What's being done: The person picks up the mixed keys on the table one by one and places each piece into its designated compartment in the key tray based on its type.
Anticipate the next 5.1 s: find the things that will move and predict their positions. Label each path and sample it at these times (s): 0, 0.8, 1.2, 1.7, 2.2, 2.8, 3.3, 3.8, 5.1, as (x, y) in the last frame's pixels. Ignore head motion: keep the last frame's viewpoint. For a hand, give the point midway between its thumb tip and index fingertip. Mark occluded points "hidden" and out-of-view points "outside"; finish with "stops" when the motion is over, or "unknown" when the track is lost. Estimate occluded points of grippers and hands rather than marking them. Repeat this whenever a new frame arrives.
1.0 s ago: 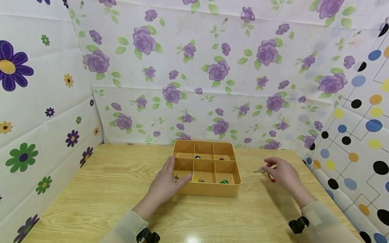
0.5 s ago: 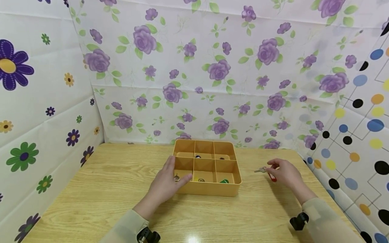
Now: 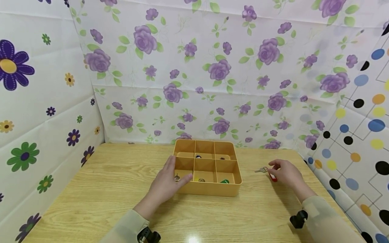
key with red tag: (266, 170) (265, 170) (265, 170) (265, 170) (265, 171) (266, 170) (263, 164) (256, 156) (228, 145)
right hand: (264, 166) (263, 168) (263, 168) (264, 169) (261, 170) (263, 169) (261, 161) (254, 154) (227, 142)

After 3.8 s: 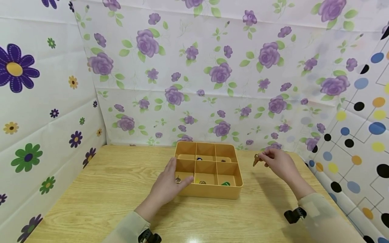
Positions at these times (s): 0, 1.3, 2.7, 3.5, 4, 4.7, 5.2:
key with red tag: (257, 159) (228, 147) (203, 145) (196, 147) (193, 145) (181, 157) (181, 157)
right hand: (255, 156) (227, 144) (201, 141) (193, 142) (190, 141) (195, 142) (205, 146)

